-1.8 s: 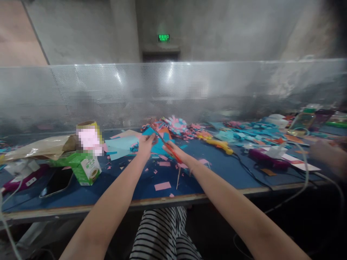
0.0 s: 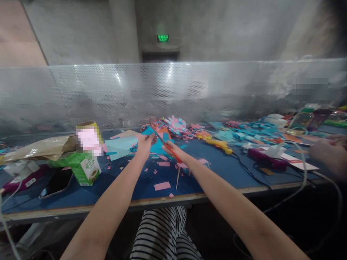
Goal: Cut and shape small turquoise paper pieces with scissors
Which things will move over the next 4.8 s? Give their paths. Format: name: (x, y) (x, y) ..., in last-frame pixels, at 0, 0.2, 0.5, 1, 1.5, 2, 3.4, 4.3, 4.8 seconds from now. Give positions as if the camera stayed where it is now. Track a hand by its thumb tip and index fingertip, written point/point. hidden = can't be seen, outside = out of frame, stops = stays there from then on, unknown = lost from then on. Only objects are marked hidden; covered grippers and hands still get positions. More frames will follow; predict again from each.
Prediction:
orange-handled scissors: (166, 146) (166, 146) (166, 145) (169, 144) (171, 145) (172, 145) (173, 147) (177, 152) (177, 152)
turquoise paper cutout: (156, 142) (155, 142) (155, 142) (156, 140) (157, 140) (159, 140) (165, 140) (164, 141) (163, 142)
left hand: (156, 133)/(155, 137) (156, 133)/(155, 137) (155, 133)/(155, 138) (158, 132)/(156, 136) (158, 132)/(155, 135) (162, 134)/(158, 137) (165, 137)/(160, 143) (168, 149)/(163, 151) (165, 142)/(162, 142)

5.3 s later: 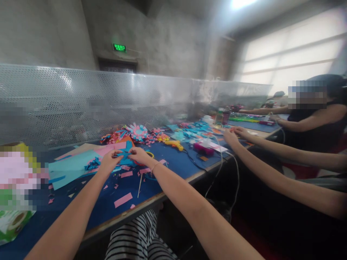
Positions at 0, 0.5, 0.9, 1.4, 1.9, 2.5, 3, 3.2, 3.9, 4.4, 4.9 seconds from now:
right hand: (128, 156)/(129, 156) (127, 154)/(128, 157) (130, 155)/(128, 157) (137, 153)/(135, 152) unknown

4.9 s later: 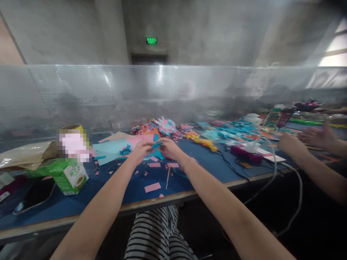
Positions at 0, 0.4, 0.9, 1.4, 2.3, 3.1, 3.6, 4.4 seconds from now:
right hand: (160, 144)/(157, 142) (156, 143)/(156, 142) (156, 144)/(156, 143) (157, 145)/(155, 143) (155, 146)/(155, 148) stops

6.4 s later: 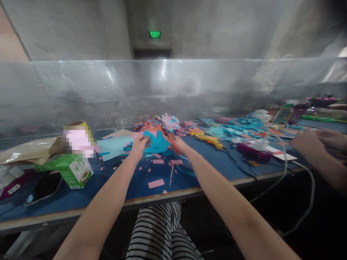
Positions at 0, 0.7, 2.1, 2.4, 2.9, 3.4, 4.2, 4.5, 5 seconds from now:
left hand: (151, 135)/(148, 139) (152, 135)/(150, 140) (152, 135)/(149, 140) (152, 135)/(150, 140) (153, 135)/(150, 140) (155, 139)/(151, 140) (159, 145)/(155, 144) (160, 144)/(156, 143) (156, 143)/(155, 140)

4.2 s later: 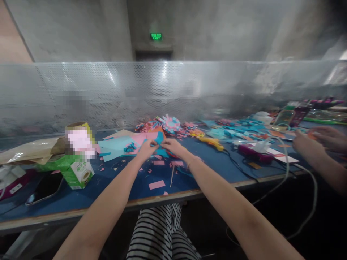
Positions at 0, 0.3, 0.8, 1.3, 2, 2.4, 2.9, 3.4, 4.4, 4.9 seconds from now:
left hand: (160, 146)/(156, 145) (161, 145)/(157, 145) (157, 144)/(156, 141) (157, 145)/(157, 141) (159, 143)/(156, 140) (159, 144)/(156, 140) (158, 145)/(158, 140) (159, 145)/(159, 141) (157, 141)/(154, 142) (155, 139)/(152, 140)
right hand: (161, 145)/(161, 147) (160, 147)/(162, 149) (160, 145)/(162, 145) (163, 144)/(161, 142) (161, 141)/(161, 139) (161, 142)/(161, 139) (161, 142)/(161, 142) (162, 141)/(162, 143) (166, 140)/(167, 143) (170, 151)/(171, 150)

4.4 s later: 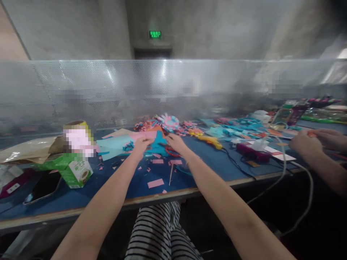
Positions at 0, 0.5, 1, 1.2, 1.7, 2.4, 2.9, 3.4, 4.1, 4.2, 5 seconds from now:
orange-handled scissors: (169, 150) (169, 149) (169, 142) (167, 144) (167, 143) (166, 142) (166, 142) (165, 144) (169, 150) (171, 153) (171, 153)
left hand: (156, 140)/(153, 141) (154, 137)/(151, 139) (150, 134)/(147, 136) (150, 134)/(146, 136) (151, 135)/(147, 137) (151, 135)/(147, 136) (150, 137)/(146, 137) (150, 137)/(146, 136) (154, 141)/(150, 141) (157, 144)/(153, 142) (160, 142)/(157, 143)
right hand: (165, 139)/(166, 142) (169, 149)/(170, 149) (161, 140)/(163, 143) (159, 143)/(162, 145) (159, 143)/(162, 146) (160, 142)/(166, 147) (159, 141)/(163, 145) (159, 143)/(161, 146) (168, 146)/(172, 144) (164, 140)/(166, 140) (158, 145)/(164, 145)

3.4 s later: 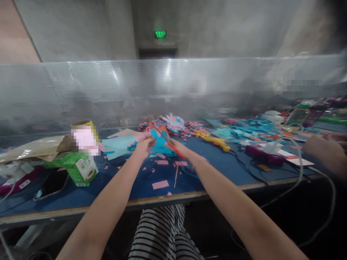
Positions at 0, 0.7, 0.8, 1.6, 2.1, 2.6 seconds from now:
orange-handled scissors: (171, 145) (174, 151) (176, 154) stops
left hand: (155, 138)/(151, 136) (159, 142)/(155, 141) (162, 144)/(158, 143) (165, 143)/(162, 143) (163, 143)/(160, 142) (164, 145)/(163, 141)
right hand: (164, 144)/(166, 147) (173, 147)/(177, 144) (170, 141)/(171, 141) (163, 145)/(169, 146) (162, 144)/(167, 144) (164, 144)/(164, 141)

